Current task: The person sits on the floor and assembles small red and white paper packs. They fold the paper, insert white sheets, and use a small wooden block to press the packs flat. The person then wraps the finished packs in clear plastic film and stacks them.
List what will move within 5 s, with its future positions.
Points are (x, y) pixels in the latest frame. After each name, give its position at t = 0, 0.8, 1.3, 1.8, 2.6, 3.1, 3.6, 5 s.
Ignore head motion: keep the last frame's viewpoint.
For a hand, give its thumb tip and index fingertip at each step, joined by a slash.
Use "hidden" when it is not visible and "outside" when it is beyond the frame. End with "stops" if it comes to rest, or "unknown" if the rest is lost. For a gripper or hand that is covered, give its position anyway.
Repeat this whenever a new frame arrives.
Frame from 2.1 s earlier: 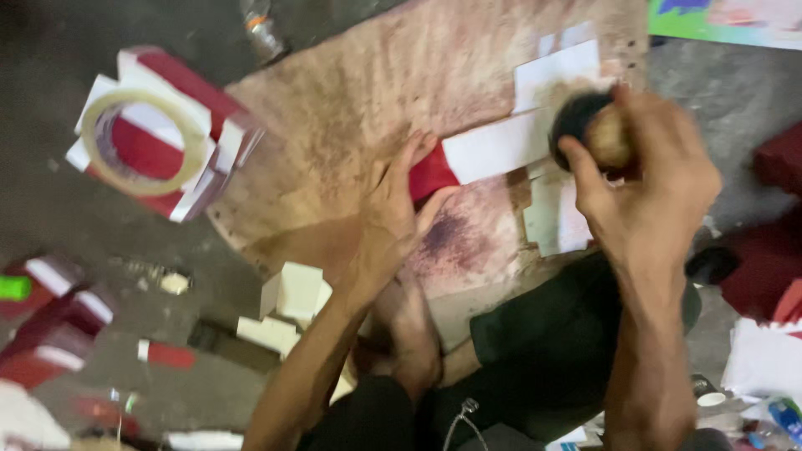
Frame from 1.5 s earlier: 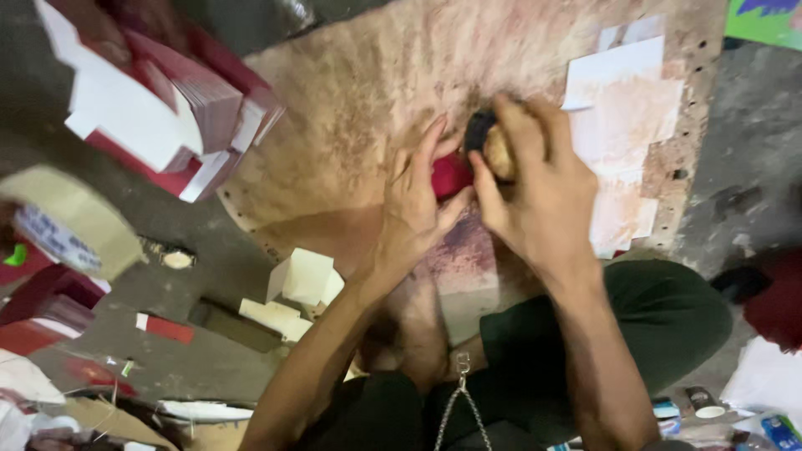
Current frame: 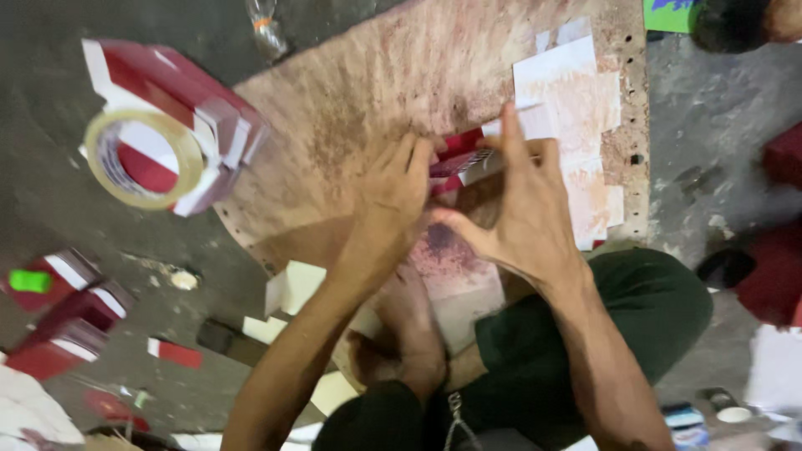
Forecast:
stack of red and white paper packs: (474, 153) (497, 139) (450, 194) (404, 230) (400, 255) (390, 248) (391, 240) (385, 249)
left hand: (435, 175)/(425, 141) (458, 152)/(462, 122) (452, 215)/(445, 181) (398, 250)/(391, 223) (385, 257)/(393, 227) (366, 276)/(370, 246) (391, 286)/(380, 251) (404, 283)/(386, 246)
right hand: (453, 211)/(537, 103) (480, 218)/(520, 163) (477, 228)/(494, 197) (425, 240)/(438, 241) (648, 246)/(665, 211) (537, 211)/(556, 211) (421, 227)/(429, 202) (409, 229)/(416, 211)

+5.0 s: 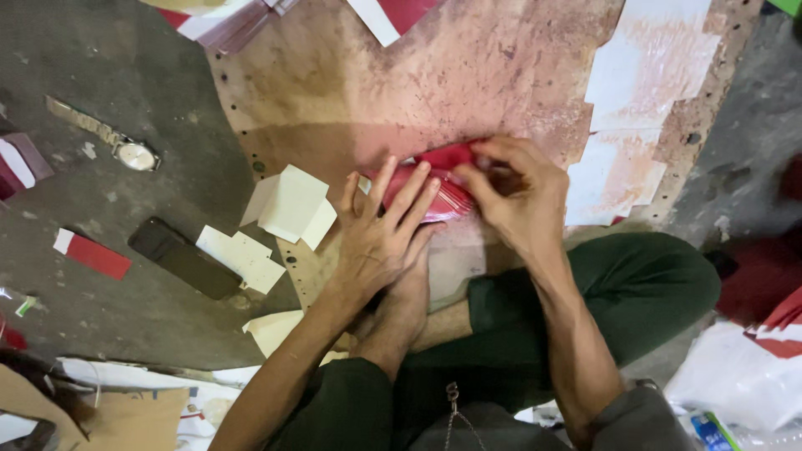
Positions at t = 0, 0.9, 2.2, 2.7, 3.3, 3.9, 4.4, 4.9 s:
stack of red and white paper packs: (434, 183) (450, 178) (444, 182) (447, 180) (446, 178) (441, 176) (441, 185) (442, 187)
right hand: (473, 166)/(490, 146) (772, 187)/(779, 175) (471, 165)/(487, 141) (473, 164)/(487, 143) (471, 164)/(485, 144) (466, 167)/(478, 144) stops

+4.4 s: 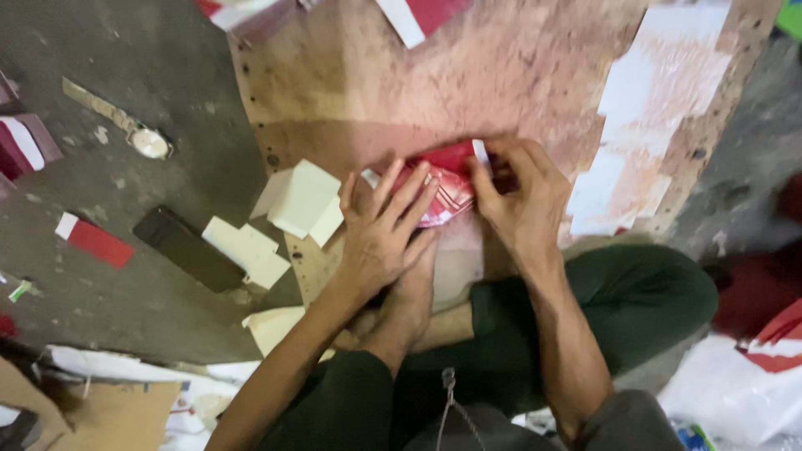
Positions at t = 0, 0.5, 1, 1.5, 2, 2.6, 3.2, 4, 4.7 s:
stack of red and white paper packs: (441, 182) (442, 183) (437, 176) (437, 164) (437, 165) (437, 160) (425, 171) (424, 172) (429, 166)
left hand: (435, 226)/(432, 177) (435, 225)/(428, 176) (434, 226)/(425, 175) (433, 226)/(423, 174) (431, 226)/(419, 174) (431, 222)/(420, 173) (414, 221)/(413, 174) stops
right hand: (463, 164)/(480, 144) (466, 166)/(477, 143) (462, 161)/(475, 143) (451, 165)/(469, 139) (452, 164)/(468, 140) (447, 170)/(468, 140) (447, 165)/(468, 142) (436, 176)/(458, 148) (444, 172)/(457, 144)

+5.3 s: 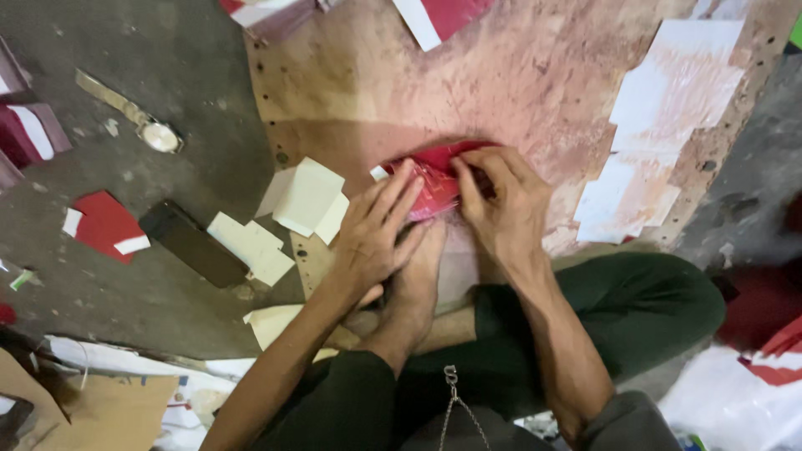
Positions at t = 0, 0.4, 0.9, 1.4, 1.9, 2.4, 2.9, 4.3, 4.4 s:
stack of red and white paper packs: (434, 179) (400, 189) (389, 207) (383, 208) (388, 212) (407, 196) (414, 177) (422, 164) (431, 159)
left hand: (422, 219)/(417, 175) (430, 223)/(420, 176) (436, 219)/(423, 169) (437, 217)/(420, 170) (432, 215)/(416, 165) (429, 214)/(414, 168) (425, 210)/(403, 167) (404, 192)/(407, 178) (405, 193)/(408, 177)
right hand: (454, 167)/(467, 145) (453, 158)/(467, 136) (456, 163)/(469, 143) (453, 167)/(467, 141) (445, 161)/(463, 138) (429, 177)/(450, 146) (437, 165)/(458, 134) stops

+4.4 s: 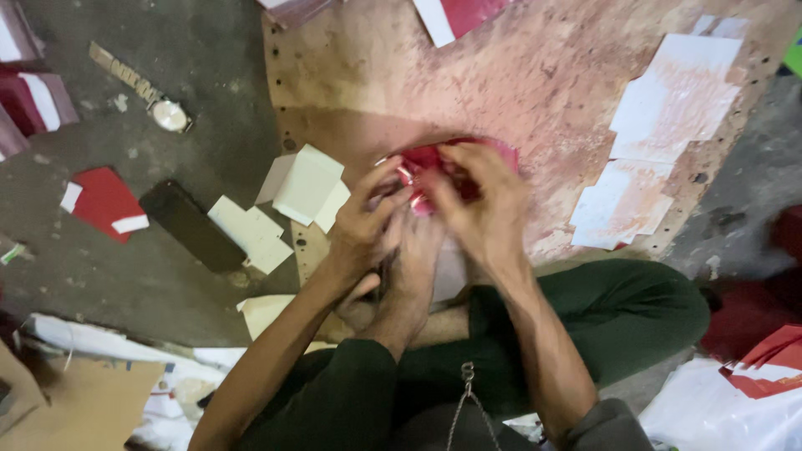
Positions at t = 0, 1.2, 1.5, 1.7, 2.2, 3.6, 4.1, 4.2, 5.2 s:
stack of red and white paper packs: (436, 170) (484, 173) (505, 170) stops
stack of red and white paper packs: (460, 18) (460, 18) outside outside (539, 8) (474, 201) (464, 193) (468, 207) (464, 191)
left hand: (404, 206)/(407, 191) (478, 238)/(493, 185) (496, 32)/outside (483, 4)/outside (483, 3)/outside (434, 195)/(453, 164) (430, 193)/(461, 162) (412, 200)/(441, 175) (421, 230)/(440, 189)
right hand: (438, 175)/(454, 149) (608, 164)/(675, 134) (608, 128)/(659, 81) (573, 71)/(575, 2) (564, 120)/(583, 82) (448, 208)/(460, 216) (490, 253)/(492, 203) (517, 247)/(523, 203) (489, 182)/(510, 166)

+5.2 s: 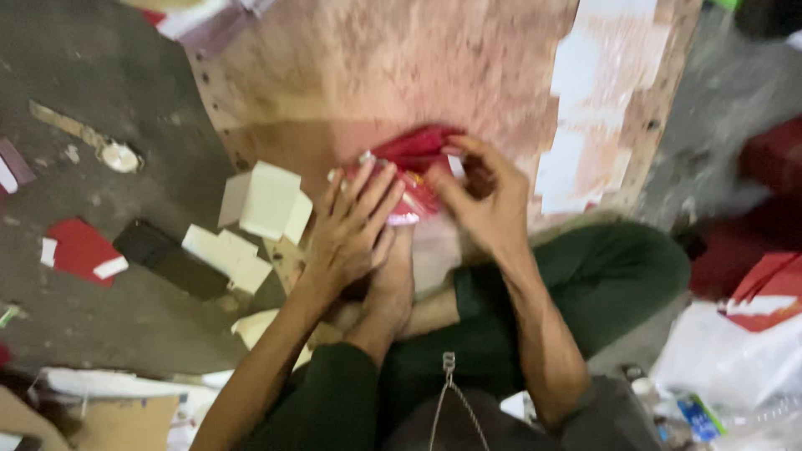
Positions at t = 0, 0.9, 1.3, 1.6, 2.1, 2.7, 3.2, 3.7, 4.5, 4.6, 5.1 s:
stack of red and white paper packs: (414, 187) (408, 199) (408, 211) (408, 207) (402, 199) (406, 220) (407, 198) (402, 184) (405, 201) (396, 192) (397, 184)
right hand: (444, 174)/(461, 156) (432, 177)/(449, 155) (422, 197)/(437, 175) (436, 188)/(451, 167) (433, 190)/(444, 181) (417, 206)/(439, 177) (424, 192)/(442, 174) (413, 190)/(433, 168) (422, 179)/(439, 158) (423, 179)/(438, 157) (415, 190)/(432, 165)

